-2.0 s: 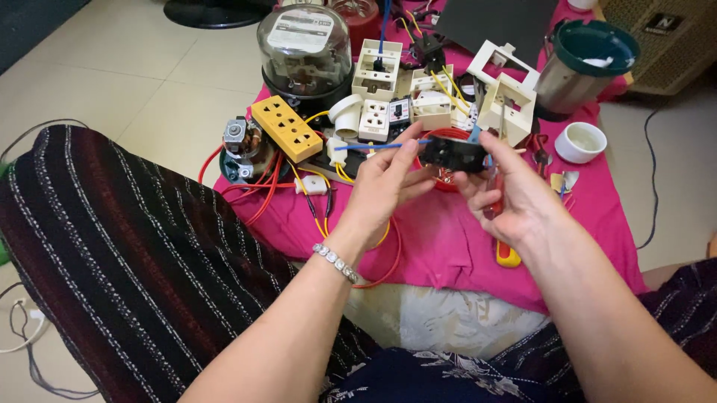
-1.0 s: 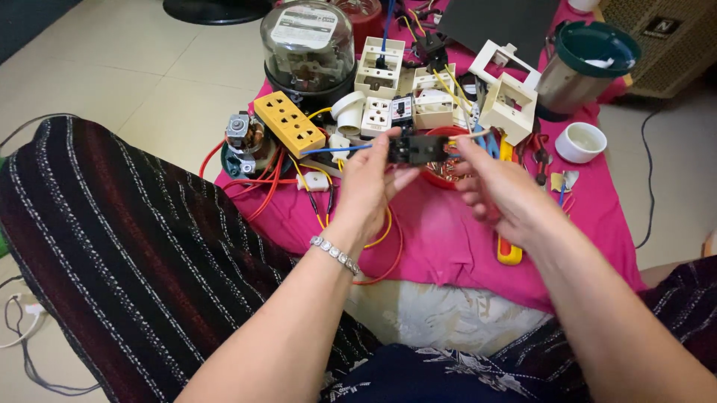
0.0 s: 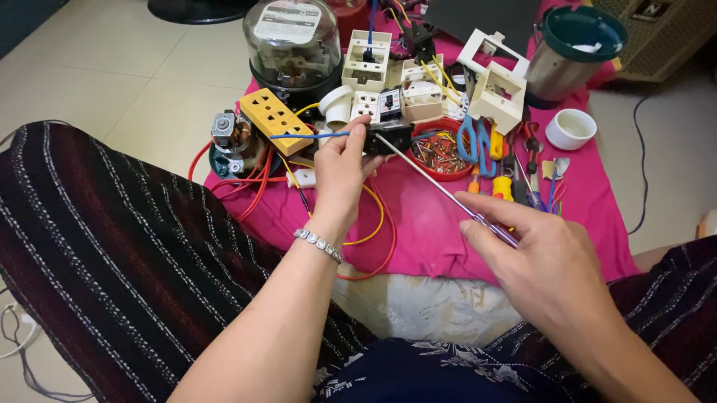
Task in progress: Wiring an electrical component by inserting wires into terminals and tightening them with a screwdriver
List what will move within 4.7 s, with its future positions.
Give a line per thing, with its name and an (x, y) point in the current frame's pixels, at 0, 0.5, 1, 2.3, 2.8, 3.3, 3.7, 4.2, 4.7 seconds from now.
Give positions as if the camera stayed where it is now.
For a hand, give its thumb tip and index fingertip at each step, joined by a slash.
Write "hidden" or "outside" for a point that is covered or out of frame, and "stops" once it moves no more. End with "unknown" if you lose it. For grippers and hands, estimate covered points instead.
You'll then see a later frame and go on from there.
black circuit breaker with wire leads: (388, 138) (391, 139) (391, 135) (391, 119) (394, 117) (392, 115) (388, 123) (382, 125) (398, 145)
long red-handled screwdriver: (465, 208) (464, 207) (463, 210) (462, 221) (464, 210) (459, 211) (454, 209) (518, 176) (597, 184)
left hand: (358, 129)/(379, 139) (364, 131)/(382, 141) (366, 128)/(380, 140) (363, 122)/(372, 102) (366, 119)/(377, 100) (364, 119)/(375, 100) (358, 119)/(370, 106) (346, 125)/(358, 116) (363, 150)/(380, 148)
right hand: (472, 231)/(465, 207) (475, 235)/(467, 205) (469, 227)/(458, 207) (477, 213)/(458, 235) (482, 214)/(450, 202) (476, 216)/(441, 195) (473, 203)/(453, 240) (501, 192)/(503, 193) (583, 197)/(591, 210)

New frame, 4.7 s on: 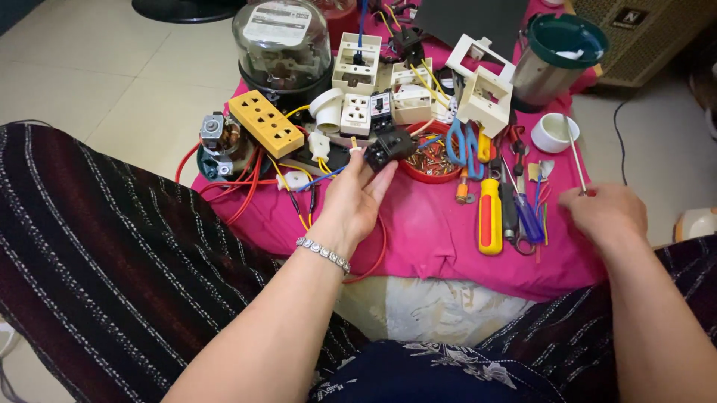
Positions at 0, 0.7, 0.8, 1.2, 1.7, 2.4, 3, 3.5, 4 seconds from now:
black circuit breaker with wire leads: (390, 147) (396, 149) (395, 145) (408, 147) (409, 146) (406, 147) (381, 150) (371, 130) (371, 130)
long red-handled screwdriver: (583, 185) (566, 185) (570, 178) (487, 180) (441, 170) (430, 148) (412, 145) (453, 214) (443, 214)
short blue wire: (538, 193) (541, 194) (543, 196) (457, 197) (390, 188) (357, 171) (336, 168) stops
left hand: (355, 152)/(372, 150) (367, 156)/(378, 154) (365, 156)/(380, 153) (370, 154)/(368, 153) (391, 161)/(397, 161) (384, 173)/(386, 175) (355, 138)/(362, 143) (336, 130)/(353, 133) (341, 126)/(353, 122)
right hand: (570, 197)/(578, 210) (547, 197)/(568, 203) (547, 189)/(565, 203) (462, 187)/(468, 197) (415, 179)/(421, 176) (417, 169)/(410, 130) (403, 168)/(396, 127) (461, 235)/(449, 216) (455, 227)/(436, 212)

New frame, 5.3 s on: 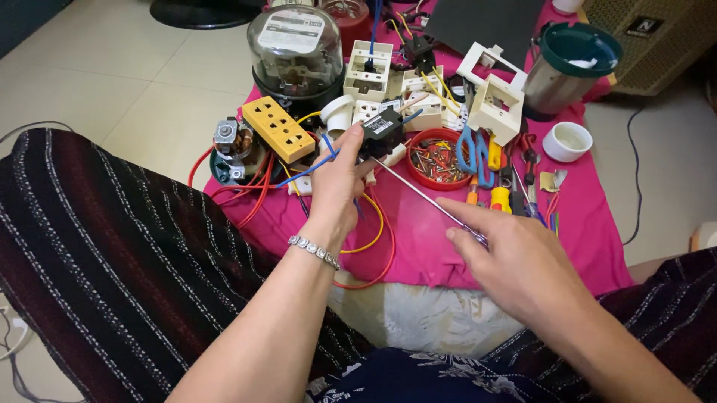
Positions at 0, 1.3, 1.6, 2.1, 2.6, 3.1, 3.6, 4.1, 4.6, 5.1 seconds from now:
black circuit breaker with wire leads: (381, 133) (376, 131) (374, 132) (374, 131) (373, 130) (372, 128) (432, 158) (489, 148) (477, 150) (468, 153)
long red-handled screwdriver: (457, 222) (460, 198) (461, 200) (459, 200) (455, 197) (475, 160) (475, 169) (526, 169) (514, 166) (507, 166)
short blue wire: (343, 174) (340, 173) (338, 174) (337, 174) (338, 174) (346, 182) (387, 206) (424, 173) (415, 175) (413, 184)
left hand: (353, 131)/(362, 127) (346, 130)/(354, 131) (346, 130)/(352, 128) (344, 128)/(353, 129) (343, 129)/(349, 129) (338, 132)/(353, 138) (400, 142)/(412, 154) (424, 181)/(439, 178) (426, 175)/(425, 172) (414, 189)/(428, 175)
right hand: (459, 236)/(446, 209) (472, 224)/(458, 192) (471, 220)/(458, 193) (466, 220)/(456, 191) (464, 217)/(450, 188) (466, 184)/(462, 174) (449, 147)/(455, 159) (521, 141)/(507, 141) (506, 145)/(492, 146) (493, 141)/(492, 160)

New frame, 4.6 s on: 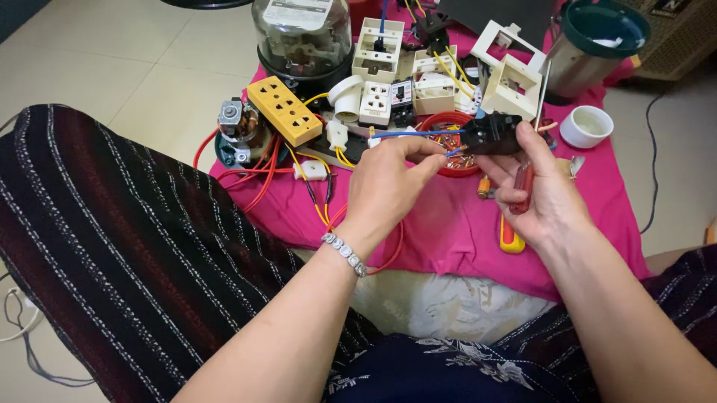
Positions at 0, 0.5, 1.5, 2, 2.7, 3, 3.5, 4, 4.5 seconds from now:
black circuit breaker with wire leads: (492, 134) (483, 137) (474, 138) (467, 137) (458, 133) (453, 134) (448, 134) (440, 131) (428, 128)
long red-handled screwdriver: (531, 151) (524, 151) (516, 156) (512, 154) (499, 154) (497, 152) (492, 152) (486, 147) (472, 142)
short blue wire: (426, 160) (424, 169) (392, 142) (386, 135) (371, 130) (366, 126) (363, 122) (353, 131) (343, 130)
left hand: (438, 161)/(436, 157) (424, 175)/(439, 160) (414, 139)/(414, 138) (409, 135)/(412, 137) (419, 134)/(419, 129) (415, 134)/(418, 130) (405, 122)/(415, 125) (401, 118)/(410, 130) (390, 125)/(399, 137)
right hand: (524, 128)/(508, 131) (510, 124)/(508, 145) (501, 129)/(484, 140) (493, 132)/(491, 149) (481, 131)/(467, 144) (474, 134)/(461, 146) (472, 134)/(457, 142) (459, 138)/(461, 147) (443, 129)/(447, 139)

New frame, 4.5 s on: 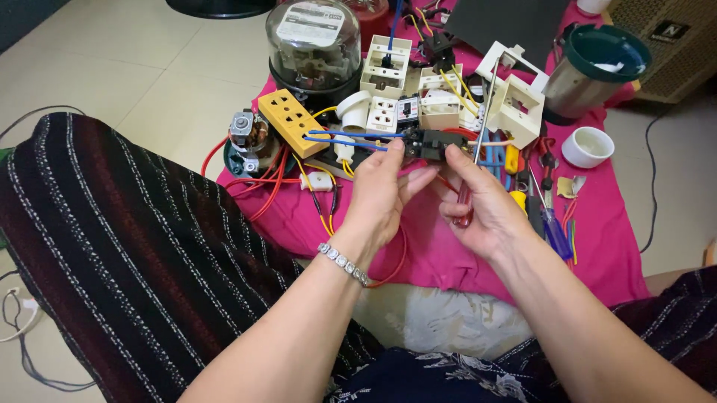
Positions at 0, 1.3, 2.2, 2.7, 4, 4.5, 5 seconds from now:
black circuit breaker with wire leads: (434, 144) (406, 156) (422, 163) (416, 145) (422, 136) (423, 136) (415, 124)
long red-handled screwdriver: (476, 159) (475, 245) (497, 240) (496, 236) (484, 250) (481, 242) (476, 244)
short blue wire: (351, 143) (341, 137) (361, 135) (368, 91) (346, 125) (348, 130) (337, 134)
left hand: (396, 140)/(404, 152) (375, 148)/(385, 157) (396, 157)/(403, 161) (397, 133)/(403, 137) (388, 135)/(400, 132) (392, 137)/(400, 116) (385, 131)/(391, 116)
right hand: (449, 146)/(452, 156) (480, 269)/(471, 240) (505, 263)/(497, 242) (510, 257)/(488, 235) (502, 239)/(467, 244) (480, 258)/(473, 241) (467, 261)/(463, 252)

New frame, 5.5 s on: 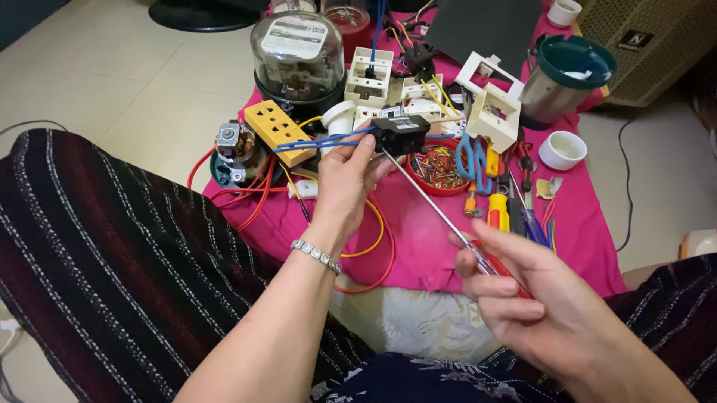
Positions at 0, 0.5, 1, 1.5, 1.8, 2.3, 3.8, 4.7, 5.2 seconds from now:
long red-handled screwdriver: (466, 242) (464, 240) (464, 232) (462, 232) (459, 237) (468, 234) (457, 235) (453, 246) (450, 247)
left hand: (368, 140)/(374, 125) (368, 145)/(373, 125) (371, 144)/(375, 120) (366, 140)/(371, 119) (366, 138)/(370, 116) (367, 136)/(369, 113) (360, 135)/(362, 115) (362, 132)/(368, 123) (358, 134)/(365, 130)
right hand: (485, 229)/(473, 236) (483, 238)/(459, 241) (478, 239)/(461, 234) (469, 249)/(459, 235) (471, 245)/(462, 238) (487, 226)/(468, 241) (470, 224)/(432, 214) (462, 235)/(440, 229) (455, 230)/(455, 255)

